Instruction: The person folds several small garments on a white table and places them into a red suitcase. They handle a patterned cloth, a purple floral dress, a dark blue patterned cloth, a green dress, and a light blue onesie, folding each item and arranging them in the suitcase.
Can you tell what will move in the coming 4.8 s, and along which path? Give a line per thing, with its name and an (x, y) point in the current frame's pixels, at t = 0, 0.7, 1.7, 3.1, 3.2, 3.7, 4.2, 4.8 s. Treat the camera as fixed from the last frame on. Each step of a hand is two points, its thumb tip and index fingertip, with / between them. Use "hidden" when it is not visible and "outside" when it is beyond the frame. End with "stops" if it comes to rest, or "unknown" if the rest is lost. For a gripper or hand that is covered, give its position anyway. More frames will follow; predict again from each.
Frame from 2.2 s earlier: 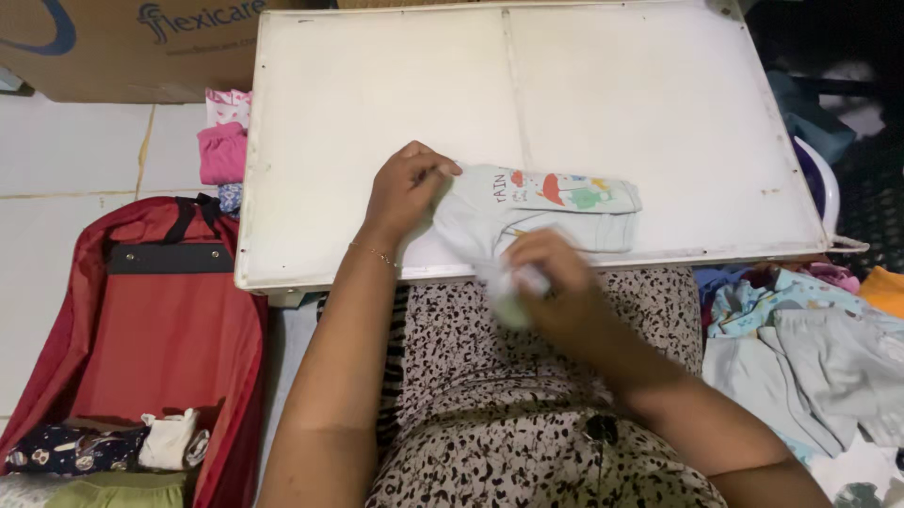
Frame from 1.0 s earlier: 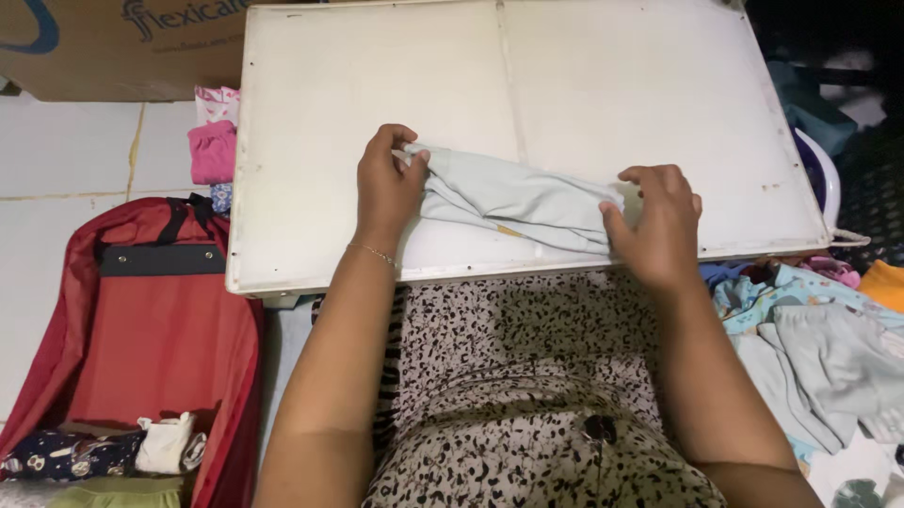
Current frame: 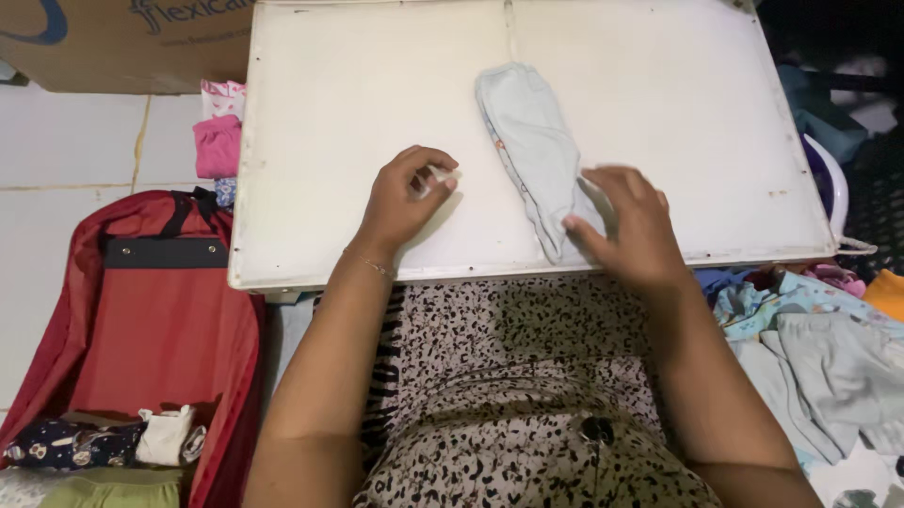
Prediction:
light blue onesie: (537, 158) (526, 181) (529, 172) (521, 182) (521, 182) (521, 189) (519, 195) (520, 202)
left hand: (456, 184)/(454, 171) (484, 267)/(501, 257) (511, 236)/(511, 209) (521, 226)/(507, 193) (520, 225)/(505, 193) (517, 209)/(502, 190) (526, 235)/(514, 183) (529, 245)/(516, 172)
right hand: (571, 220)/(586, 174) (539, 276)/(536, 261) (537, 231)/(532, 217) (530, 228)/(530, 198) (530, 230)/(531, 199) (533, 227)/(544, 185) (532, 226)/(539, 187) (541, 219)/(538, 205)

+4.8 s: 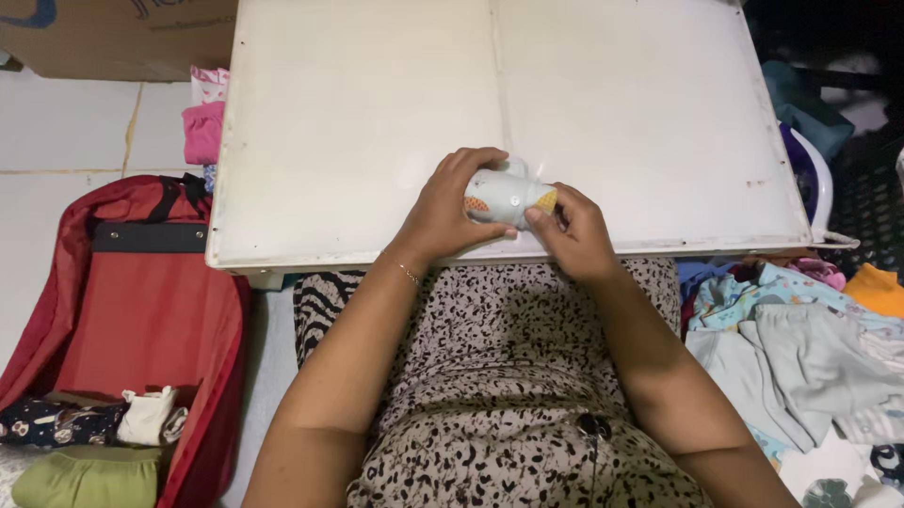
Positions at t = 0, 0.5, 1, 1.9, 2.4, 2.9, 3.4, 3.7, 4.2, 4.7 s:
light blue onesie: (508, 196) (510, 202) (508, 199) (528, 232) (439, 260) (346, 311) (70, 397) (82, 465) (80, 477) (86, 483)
left hand: (516, 238)/(505, 166) (518, 232)/(502, 182) (517, 239)/(506, 161) (519, 265)/(527, 200) (459, 296)/(425, 235) (363, 347)/(324, 302) (82, 393)/(22, 390) (71, 454)/(26, 448) (60, 471)/(17, 481) (69, 486)/(72, 456)
right hand: (530, 213)/(527, 200) (519, 236)/(530, 178) (525, 216)/(525, 188) (531, 224)/(531, 207) (489, 259)/(458, 258) (361, 313)/(354, 279) (259, 336)/(241, 315) (248, 323)/(240, 312) (244, 314)/(242, 305) (249, 312)/(244, 305)

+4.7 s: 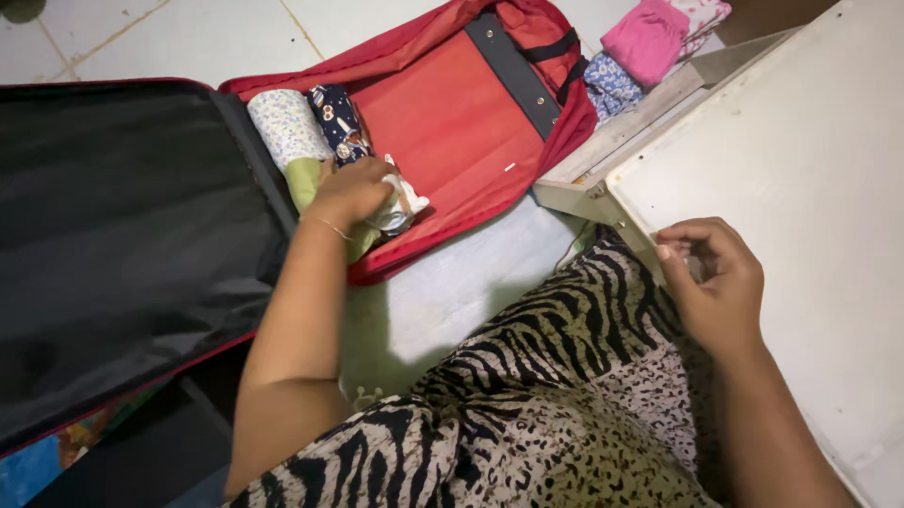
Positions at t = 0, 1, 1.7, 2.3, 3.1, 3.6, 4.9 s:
light blue onesie: (387, 198) (389, 196) (399, 189) (482, 170) (500, 164) (485, 156) (433, 194)
dark blue patterned cloth: (339, 123) (339, 123) (339, 123) (405, 116) (425, 110) stops
left hand: (383, 190)/(396, 172) (374, 199)/(388, 173) (368, 185)/(389, 164) (433, 197)/(426, 169) (461, 189)/(469, 185) (508, 175)/(536, 154) (423, 128)/(381, 121)
right hand: (662, 247)/(663, 237) (552, 197)/(565, 171) (551, 201)/(564, 176) stops

